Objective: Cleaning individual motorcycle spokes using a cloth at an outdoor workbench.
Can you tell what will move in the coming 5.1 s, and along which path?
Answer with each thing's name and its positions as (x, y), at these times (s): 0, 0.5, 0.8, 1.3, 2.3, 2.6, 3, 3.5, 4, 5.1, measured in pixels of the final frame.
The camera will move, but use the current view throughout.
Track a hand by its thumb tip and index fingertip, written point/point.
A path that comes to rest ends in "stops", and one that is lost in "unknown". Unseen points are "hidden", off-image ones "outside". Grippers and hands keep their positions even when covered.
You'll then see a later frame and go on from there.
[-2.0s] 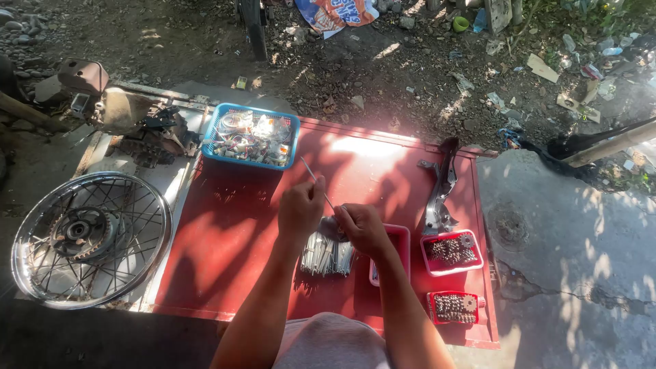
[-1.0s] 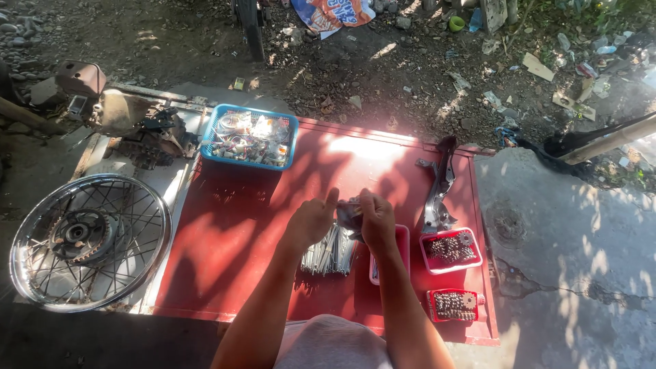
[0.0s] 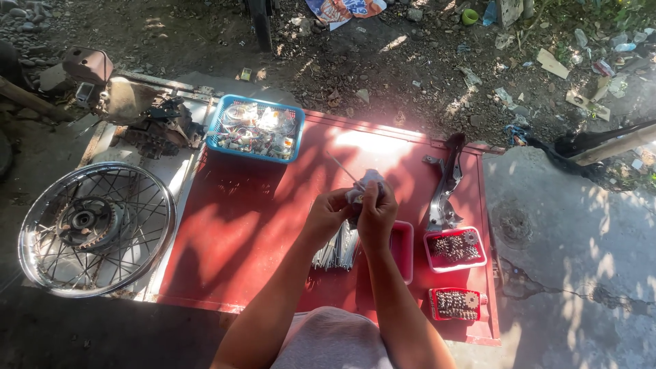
grey-blue cleaning cloth: (363, 193) (355, 201) (337, 211) (352, 222) (353, 220) (350, 215) (354, 217) (333, 223) (340, 218) (393, 199)
thin metal spoke: (351, 175) (345, 149) (332, 172) hidden hidden (348, 192) (348, 207) (334, 169) (314, 152) (382, 222)
left hand: (360, 207)/(364, 195) (347, 182)/(359, 189) (337, 172)/(344, 181) (359, 198)/(363, 199) (341, 184)/(330, 221) (320, 181)/(320, 198) (346, 195)/(330, 234) (330, 180)/(341, 172) (330, 179)/(340, 187) (375, 233)/(383, 242)
right hand: (366, 180)/(356, 195) (359, 182)/(359, 197) (341, 193)/(341, 202) (357, 186)/(339, 192) (360, 182)/(350, 201) (366, 183)/(351, 206) (362, 183)/(349, 200) (337, 196)/(333, 218) (351, 190)/(343, 204) (400, 198)/(398, 205)

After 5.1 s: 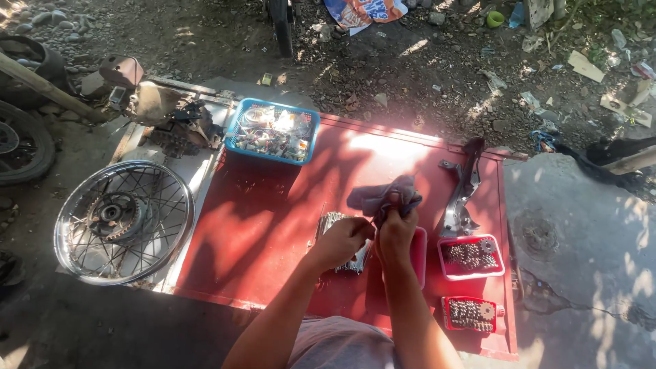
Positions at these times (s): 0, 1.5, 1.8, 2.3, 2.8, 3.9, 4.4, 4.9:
grey-blue cleaning cloth: (385, 198) (365, 202) (402, 196) (368, 199) (367, 197) (386, 192) (375, 196) (384, 195)
thin metal spoke: (373, 220) (411, 184) (413, 196) (392, 183) (388, 178) (377, 201) (388, 186) (394, 185)
left hand: (365, 232)/(373, 241) (361, 204)/(359, 220) (373, 217)/(374, 238) (368, 208)/(358, 229) (365, 219)/(358, 222) (349, 206)/(344, 239) (343, 194)/(337, 222) (347, 207)/(336, 213)
right hand: (392, 197)/(389, 204) (379, 200)/(373, 205) (424, 193)/(410, 189) (390, 188)/(380, 204) (383, 190)/(377, 195) (402, 179)/(397, 181) (383, 192)/(388, 188) (396, 184)/(393, 191)

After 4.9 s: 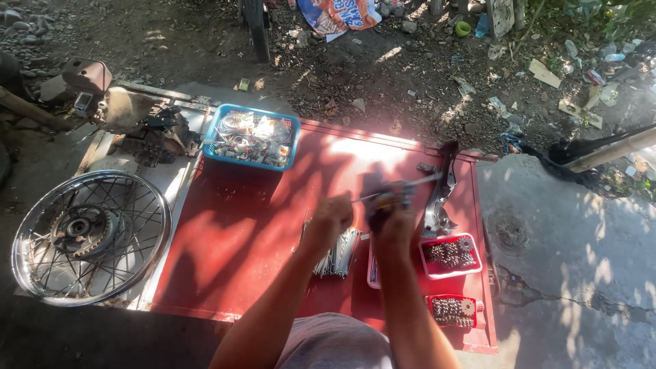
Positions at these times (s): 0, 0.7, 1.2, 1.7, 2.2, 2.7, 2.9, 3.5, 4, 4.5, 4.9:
grey-blue cleaning cloth: (384, 199) (367, 204) (363, 208) (336, 218) (357, 210) (334, 216) (379, 222) (343, 248) (392, 255) (392, 262) (381, 264)
thin metal spoke: (395, 189) (406, 191) (399, 195) (349, 207) (331, 210) (340, 208) (324, 209) (327, 233) (386, 236) (390, 244) (376, 254)
left hand: (350, 211)/(340, 218) (349, 187)/(333, 213) (344, 190)/(331, 217) (301, 188)/(294, 223) (278, 206)/(266, 231) (274, 198)/(268, 229) (263, 200)/(255, 227) (331, 221)/(317, 238) (395, 231)/(390, 235) (398, 239)/(392, 240) (384, 247)/(380, 250)
right hand: (396, 187)/(393, 194) (371, 194)/(370, 203) (366, 197)/(366, 204) (347, 201)/(345, 208) (370, 193)/(369, 201) (349, 203)/(352, 206) (396, 211)/(399, 212) (338, 239)/(342, 227) (388, 242)/(393, 234) (386, 251)/(389, 249) (376, 255)/(378, 258)

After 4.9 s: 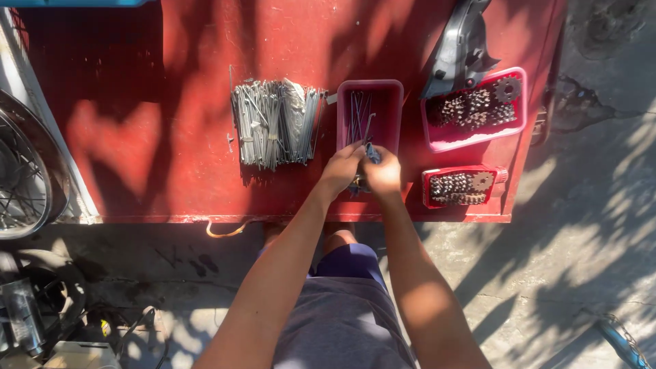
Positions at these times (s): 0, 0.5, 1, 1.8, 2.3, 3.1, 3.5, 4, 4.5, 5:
grey-blue cleaning cloth: (365, 167) (346, 162) (320, 169) (278, 140) (286, 130) (279, 125) (290, 125) (329, 122) (325, 142) (299, 160)
thin metal spoke: (367, 133) (362, 117) (362, 117) (362, 117) hidden hidden hidden hidden hidden hidden
thin metal spoke: hidden hidden hidden hidden hidden hidden (277, 123) (301, 124) (297, 130) (287, 153)
small tied bundle of spokes: hidden hidden hidden hidden hidden (292, 125) (292, 126) (281, 159) (273, 128) (272, 138)
left hand: (368, 147)/(366, 142) (336, 139)/(341, 140) (305, 159)/(312, 159) (266, 136)/(263, 123) (275, 142)/(267, 132) (278, 139)/(271, 133) (272, 136)/(269, 133) (255, 181)/(259, 170) (254, 150)/(250, 139) (273, 147)/(278, 145)
right hand: (359, 151)/(365, 150) (339, 144)/(344, 147) (324, 146)/(319, 139) (278, 123)/(288, 93) (277, 111)/(282, 106) (276, 109)/(277, 100) (292, 106)/(293, 101) (340, 94)/(340, 90) (339, 118)/(338, 112) (301, 137)/(296, 132)

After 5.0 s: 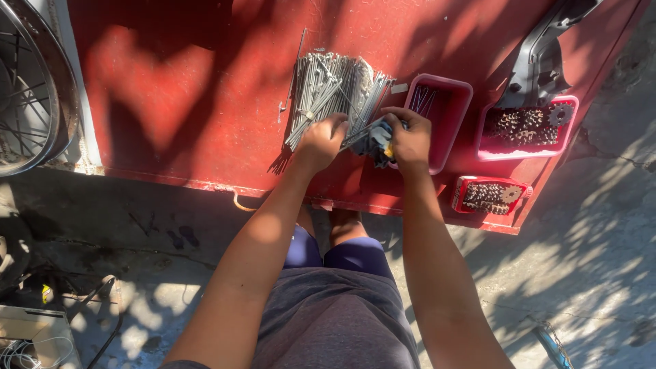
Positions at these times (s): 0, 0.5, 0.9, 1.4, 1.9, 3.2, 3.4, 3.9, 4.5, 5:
grey-blue cleaning cloth: (376, 140) (349, 145) (350, 136) (361, 124) (364, 177) (397, 257) (388, 273) (393, 316) (413, 334) (428, 251)
thin metal spoke: (361, 131) (331, 134) (329, 133) (326, 132) hidden (318, 252) (326, 258) (306, 255) (324, 245) (403, 214)
left hand: (346, 122)/(345, 121) (328, 118)/(331, 129) (287, 102)/(307, 115) (312, 122)/(325, 125) (351, 181)/(360, 180) (296, 251)/(301, 247) (309, 252)/(312, 244) (312, 231)/(303, 230) (312, 204)/(312, 198) (337, 155)/(340, 142)
right hand: (384, 116)/(381, 110) (348, 117)/(348, 128) (349, 104)/(354, 104) (392, 100)/(374, 101) (369, 153)/(372, 172) (384, 231)/(373, 250) (408, 242)/(406, 253) (367, 312)/(376, 309) (384, 328)/(392, 323) (421, 239)/(421, 230)

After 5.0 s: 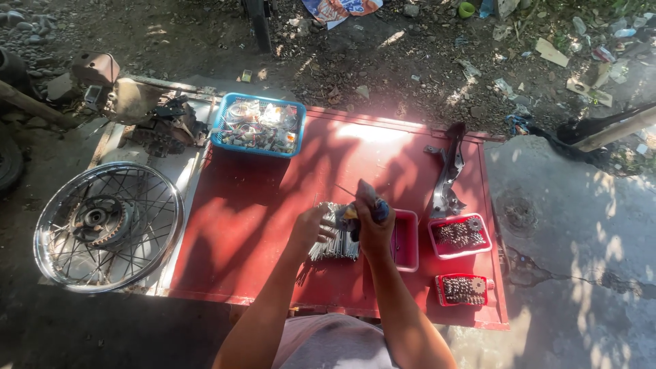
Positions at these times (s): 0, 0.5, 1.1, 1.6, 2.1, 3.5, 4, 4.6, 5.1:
grey-blue cleaning cloth: (364, 210) (337, 219) (336, 214) (343, 212) (354, 216) (356, 221) stops
thin metal spoke: (350, 193) (333, 186) (306, 171) (317, 178) (328, 172) (343, 176) (347, 194) (342, 175) hidden
left hand: (327, 204)/(329, 212) (333, 195)/(322, 184) (313, 181)/(301, 177) (321, 180)/(308, 185) (329, 181)/(322, 186) (333, 180)/(342, 200) (351, 189)/(342, 221) (333, 181)/(343, 218) (342, 195)/(338, 225)
right hand: (358, 202)/(358, 201) (322, 230)/(330, 229) (328, 212)/(331, 209) (339, 208)/(346, 223) (349, 206)/(354, 226) (350, 198)/(354, 222) (349, 199)/(353, 223) (353, 202)/(356, 223) (369, 200)/(360, 218)

